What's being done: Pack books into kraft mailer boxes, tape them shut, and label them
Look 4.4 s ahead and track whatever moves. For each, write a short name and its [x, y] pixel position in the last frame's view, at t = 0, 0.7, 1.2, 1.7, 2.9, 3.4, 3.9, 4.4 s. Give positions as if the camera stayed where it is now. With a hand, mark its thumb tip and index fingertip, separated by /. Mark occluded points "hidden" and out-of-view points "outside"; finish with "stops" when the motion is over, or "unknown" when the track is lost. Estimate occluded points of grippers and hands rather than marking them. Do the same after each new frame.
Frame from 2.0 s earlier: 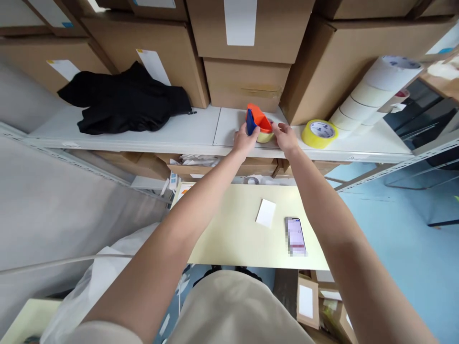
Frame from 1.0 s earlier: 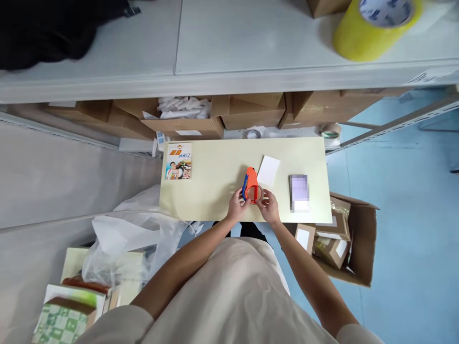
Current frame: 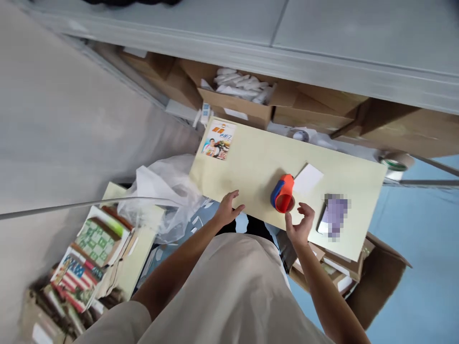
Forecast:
white foam wrapping sheet: [153, 187] [153, 187] [81, 206] [94, 194] [203, 146] [227, 177] [224, 178] [228, 179]
left hand: [240, 206]/[237, 192] [144, 194]/[135, 188] [78, 210]/[70, 190] [76, 211]/[95, 202] [211, 174]/[226, 165] [212, 188]/[224, 181] [219, 197]/[222, 181] [220, 194]/[223, 180]
right hand: [286, 213]/[296, 204] [156, 193]/[152, 184] [54, 192]/[60, 189] [150, 236]/[141, 188] [280, 203]/[280, 195] [249, 199]/[245, 188] [248, 191]/[244, 191] [254, 208]/[251, 205]

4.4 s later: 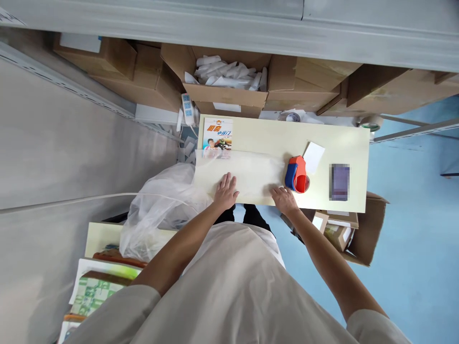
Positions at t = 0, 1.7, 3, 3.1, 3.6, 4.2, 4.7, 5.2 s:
white foam wrapping sheet: [241, 176] [238, 176] [238, 176] [238, 176] [254, 179] [246, 176] [249, 176] [257, 178]
small book with orange and blue title: [217, 138] [213, 120] [266, 179] [266, 179] [279, 174] [253, 177] [254, 178] [263, 178]
left hand: [237, 192]/[235, 178] [205, 125]/[200, 125] [254, 189]/[257, 176] [253, 190]/[256, 176] [281, 191]/[280, 177] [235, 178]/[230, 170] [243, 180]/[241, 175] [254, 184]/[252, 176]
right hand: [274, 196]/[270, 194] [267, 190]/[261, 180] [272, 190]/[279, 183] [274, 188]/[276, 185] [281, 195]/[283, 195] [252, 187]/[248, 184] [261, 189]/[267, 182] [262, 190]/[259, 184]

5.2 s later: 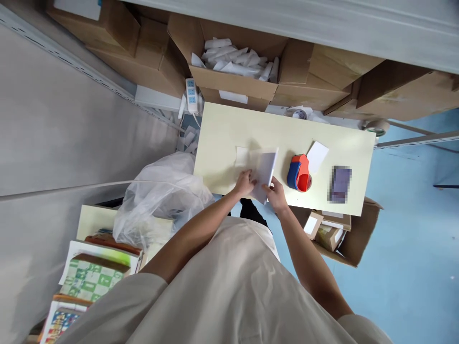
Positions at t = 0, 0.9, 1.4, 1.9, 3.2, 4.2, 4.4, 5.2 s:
white foam wrapping sheet: [260, 172] [240, 170] [239, 167] [220, 124] stops
small book with orange and blue title: [265, 173] [240, 170] [240, 168] [221, 125] stops
left hand: [255, 179]/[253, 171] [227, 182]/[220, 177] [230, 186]/[227, 182] [213, 144]/[208, 138] [219, 202]/[222, 195] outside outside outside
right hand: [262, 186]/[260, 179] [248, 190]/[254, 180] [246, 191]/[251, 181] [227, 153]/[233, 141] [260, 210]/[258, 203] [180, 296]/[181, 282] outside/[160, 330] outside

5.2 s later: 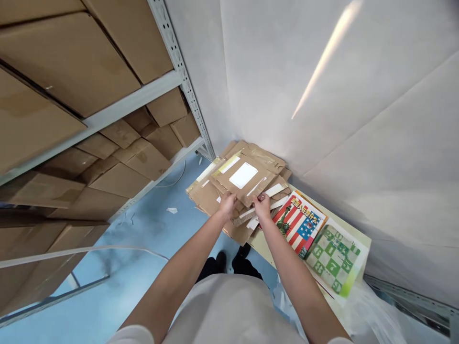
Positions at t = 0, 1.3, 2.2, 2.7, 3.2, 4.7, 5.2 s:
kraft mailer box with white label: [244, 176] outside hidden hidden hidden outside outside
left hand: [238, 193]/[235, 193] outside outside outside outside outside outside

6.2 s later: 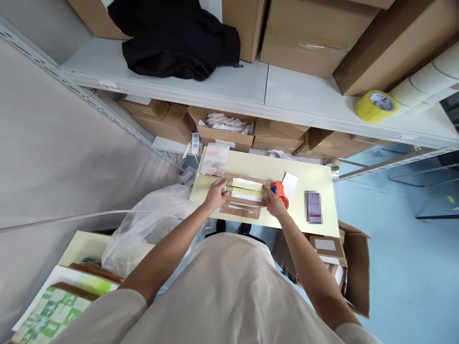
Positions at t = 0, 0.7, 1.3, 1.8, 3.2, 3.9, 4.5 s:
orange and blue tape dispenser: [280, 194] [279, 191] [258, 197] [257, 202] [258, 203] [300, 198] [299, 195]
kraft mailer box with white label: [245, 196] [247, 196] [244, 207] [243, 212] [243, 202] [251, 203] [244, 195]
left hand: [228, 193]/[231, 181] [240, 205]/[244, 190] [245, 206]/[243, 190] [243, 189]/[242, 192] [223, 193]/[219, 189] [242, 212]/[249, 184] [269, 217]/[272, 191]
right hand: [266, 198]/[264, 187] [277, 197]/[278, 199] [269, 187]/[278, 198] [271, 190]/[280, 201] [270, 194]/[281, 204] [296, 194]/[306, 204] [288, 198]/[296, 207]

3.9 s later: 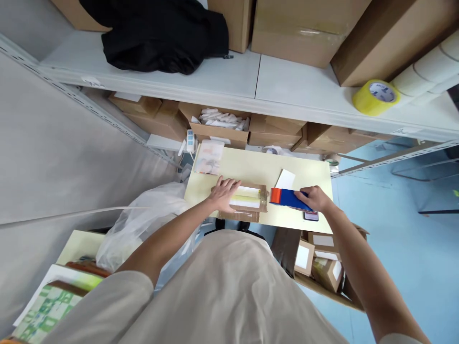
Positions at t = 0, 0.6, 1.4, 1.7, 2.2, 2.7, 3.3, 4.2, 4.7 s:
orange and blue tape dispenser: [289, 199] [279, 201] [282, 205] [283, 207] [283, 211] stops
kraft mailer box with white label: [244, 202] [238, 194] [237, 196] [240, 198] [240, 199] [241, 196] [242, 189] [244, 188] [245, 196]
left hand: [235, 212]/[241, 183] [262, 216]/[266, 190] [262, 215]/[265, 204] [243, 198]/[246, 182] [226, 205]/[219, 186] [223, 182]/[226, 181] [218, 205]/[221, 192] [235, 191]/[242, 192] [232, 215]/[222, 181]
right hand: [289, 193]/[299, 203] [282, 196]/[290, 205] [271, 203]/[275, 205] [283, 216]/[284, 214] [256, 216]/[267, 198] [261, 187]/[260, 187] [257, 213]/[262, 199] [259, 200]/[254, 198] [259, 213]/[266, 188]

